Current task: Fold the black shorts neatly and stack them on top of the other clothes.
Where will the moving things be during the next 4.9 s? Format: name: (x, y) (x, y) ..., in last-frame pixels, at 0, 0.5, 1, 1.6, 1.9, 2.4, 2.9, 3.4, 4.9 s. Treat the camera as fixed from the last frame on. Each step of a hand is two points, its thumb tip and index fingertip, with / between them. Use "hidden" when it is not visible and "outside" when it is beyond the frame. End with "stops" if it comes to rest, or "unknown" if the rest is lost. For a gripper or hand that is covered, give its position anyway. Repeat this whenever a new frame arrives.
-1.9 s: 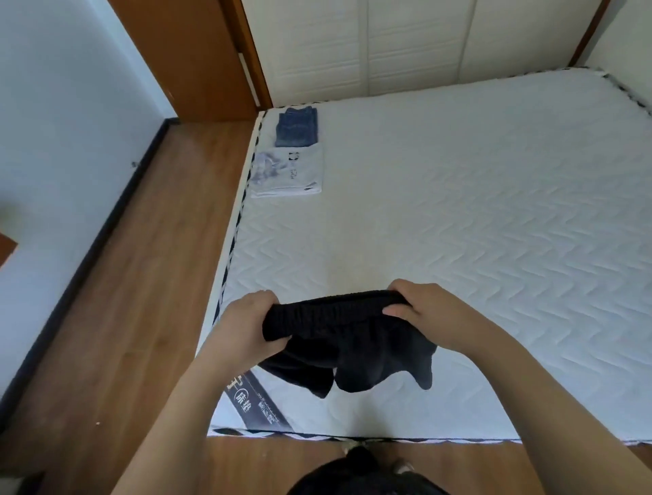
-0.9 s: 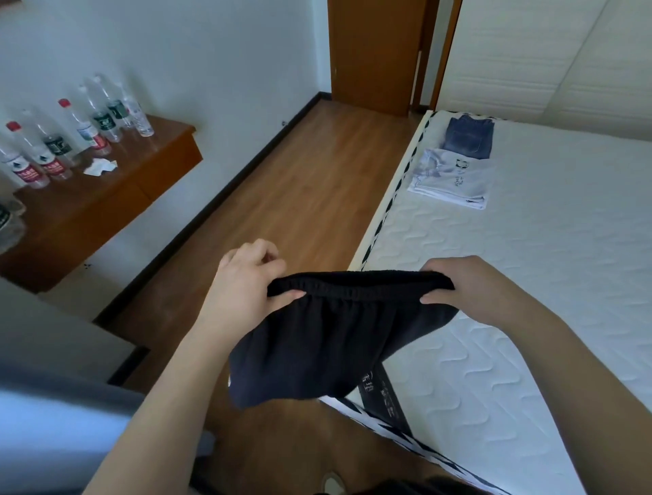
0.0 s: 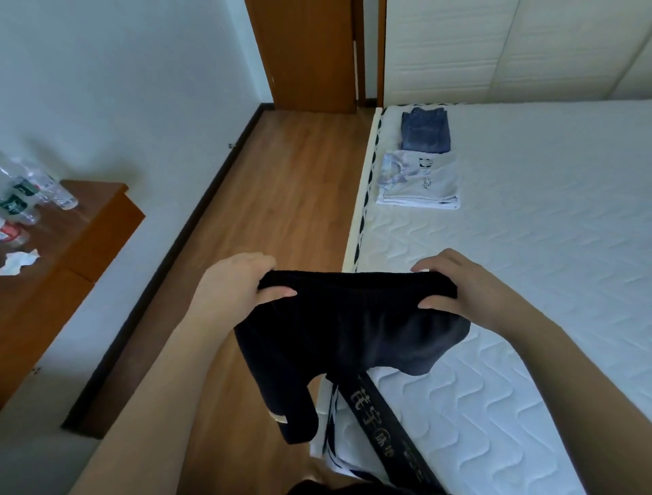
black shorts: (341, 327) (327, 288) (329, 301) (277, 282) (265, 230) (274, 172) (335, 155) (381, 143) (446, 130)
left hand: (294, 288)/(266, 281) (295, 242)/(294, 240) (312, 236)/(323, 228) (276, 210)/(263, 180) (269, 164)/(252, 146) (275, 116)/(281, 116) (348, 88)/(352, 88) (409, 90)/(412, 92) (478, 116)/(519, 102)
right hand: (420, 305)/(413, 274) (402, 296)/(411, 278) (417, 357)/(437, 360) (393, 344)/(397, 344) (361, 250)/(375, 224) (339, 192)/(345, 180) (402, 190)/(407, 173) (399, 178)/(415, 174) (498, 105)/(494, 119)

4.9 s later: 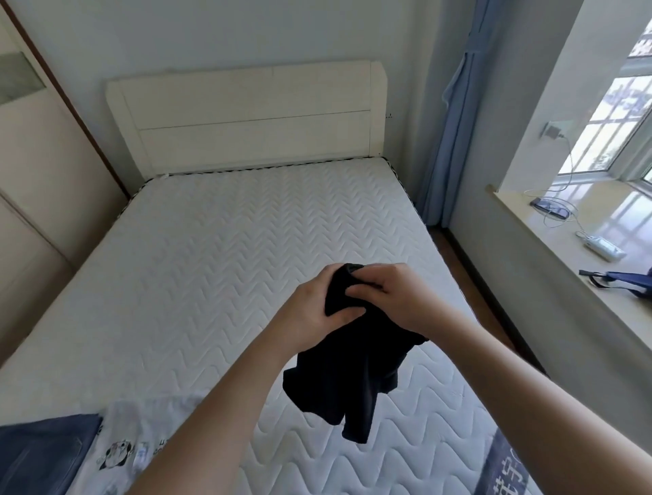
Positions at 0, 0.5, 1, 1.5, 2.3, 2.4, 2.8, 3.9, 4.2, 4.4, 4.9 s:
black shorts: (349, 352) (324, 353) (312, 364) (326, 371) (346, 355) (350, 358) (364, 384) (340, 344) (331, 349) (338, 364) (321, 369)
left hand: (366, 307)/(359, 268) (336, 300)/(331, 277) (315, 315)/(314, 298) (299, 317)/(306, 303) (317, 341)/(317, 315) (326, 341)/(330, 322) (340, 314)/(331, 294) (357, 298)/(326, 281) (346, 308)/(314, 286) (335, 311)/(304, 292) (335, 317)/(304, 297)
right hand: (347, 288)/(353, 296) (369, 352)/(367, 317) (358, 346)/(361, 325) (360, 328)/(373, 320) (361, 289)/(360, 269) (360, 285)/(359, 267) (353, 293)/(350, 273) (374, 334)/(371, 307) (382, 321)/(382, 312) (373, 322)/(371, 295) (353, 355)/(349, 332)

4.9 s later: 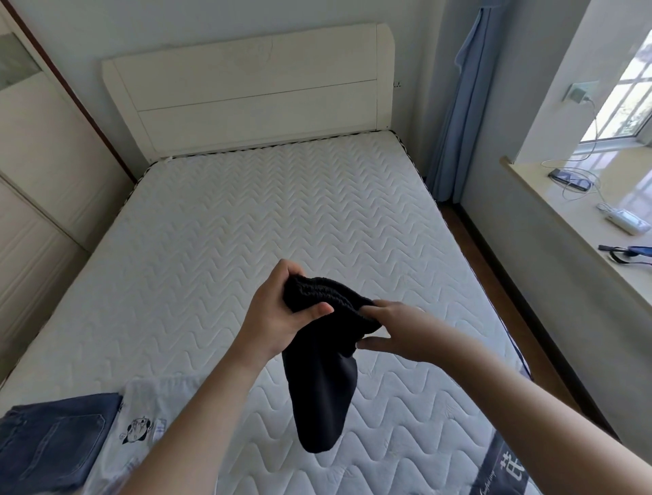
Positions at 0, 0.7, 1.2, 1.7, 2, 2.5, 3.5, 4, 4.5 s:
black shorts: (322, 357) (321, 364) (321, 369) (325, 393) (336, 394) (359, 378) (363, 348) (348, 347) (379, 359)
left hand: (334, 306)/(303, 286) (319, 314)/(296, 291) (327, 334)/(303, 305) (329, 359)/(310, 324) (321, 366)/(311, 329) (316, 353)/(308, 341) (365, 308)/(360, 291) (329, 302)/(328, 281) (281, 361)/(281, 334)
right hand: (356, 342)/(352, 318) (361, 340)/(345, 319) (356, 354)/(357, 325) (364, 363)/(366, 349) (362, 364)/(363, 338) (371, 336)/(381, 298) (435, 364)/(426, 376) (441, 346)/(427, 355) (476, 313)/(470, 323)

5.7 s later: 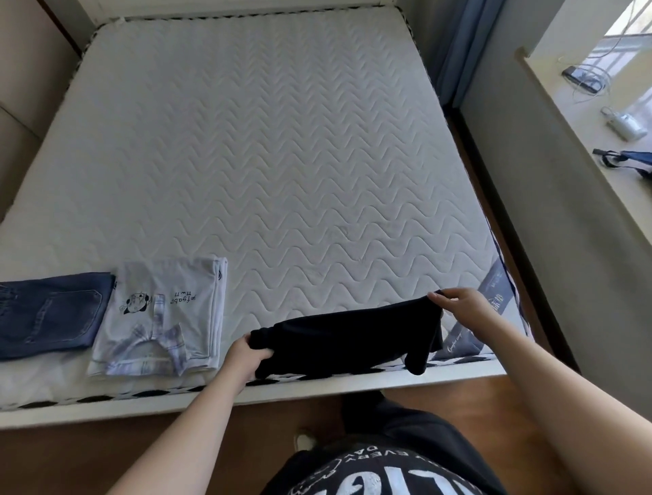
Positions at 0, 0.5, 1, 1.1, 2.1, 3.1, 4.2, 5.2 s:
black shorts: (346, 339) (330, 291) (331, 286) (332, 287) (349, 290) (348, 286) (353, 283) (358, 288)
left hand: (272, 354)/(266, 339) (262, 305)/(251, 296) (255, 281)/(246, 282) (254, 283)/(244, 282) (378, 259)/(382, 237) (374, 268)/(387, 263) (386, 254)/(394, 250) (402, 239)/(394, 234)
right hand: (426, 294)/(430, 306) (377, 242)/(380, 252) (356, 229)/(354, 225) (356, 236)/(357, 229) (407, 251)/(405, 249) (397, 281)/(396, 266) (393, 235)/(398, 243) (411, 271)/(415, 274)

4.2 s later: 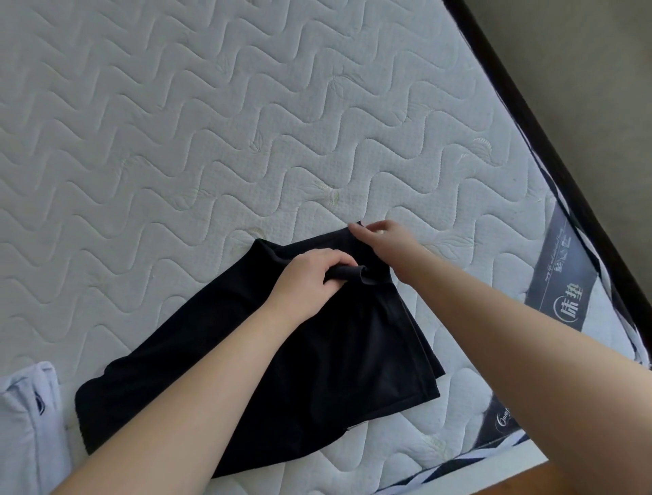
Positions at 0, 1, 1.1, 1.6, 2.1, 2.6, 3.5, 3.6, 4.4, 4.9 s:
black shorts: (290, 362) (309, 346) (308, 343) (304, 347) (308, 352) (292, 349) (285, 348) (278, 352) (253, 377) (255, 373)
left hand: (343, 279)/(358, 267) (371, 219)/(354, 211) (369, 218)/(356, 218) (354, 218)/(342, 217) (354, 224)/(337, 213) (310, 243)/(293, 223) (270, 250)/(262, 235) (270, 255)/(270, 242) (292, 376)/(311, 352) (291, 365)/(292, 341)
right hand: (349, 224)/(366, 229) (401, 285)/(408, 284) (402, 300)/(415, 294) (413, 372)/(428, 375) (426, 356)/(451, 346) (434, 336)/(456, 325) (334, 235)/(326, 223) (337, 233)/(332, 225) (380, 322)/(382, 307) (392, 284)/(413, 288)

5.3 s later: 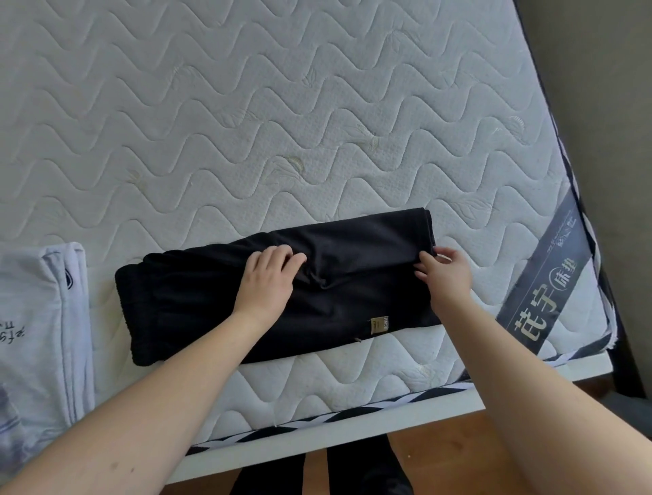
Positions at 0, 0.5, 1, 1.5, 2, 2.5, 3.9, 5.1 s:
black shorts: (283, 289) (285, 290) (286, 290) (290, 289) (257, 296) (191, 311) (187, 290) (228, 278)
left hand: (281, 281)/(296, 257) (205, 261)/(219, 243) (197, 252)/(198, 236) (253, 292)/(249, 255) (267, 266)/(281, 253) (109, 283)/(162, 268) (127, 291)/(128, 275) (226, 361)/(230, 311)
right hand: (423, 253)/(433, 250) (408, 245)/(413, 255) (407, 249)/(418, 261) (407, 248)/(420, 251) (343, 255)/(349, 241) (151, 291)/(159, 281) (239, 264)/(247, 247) (293, 287)/(307, 280)

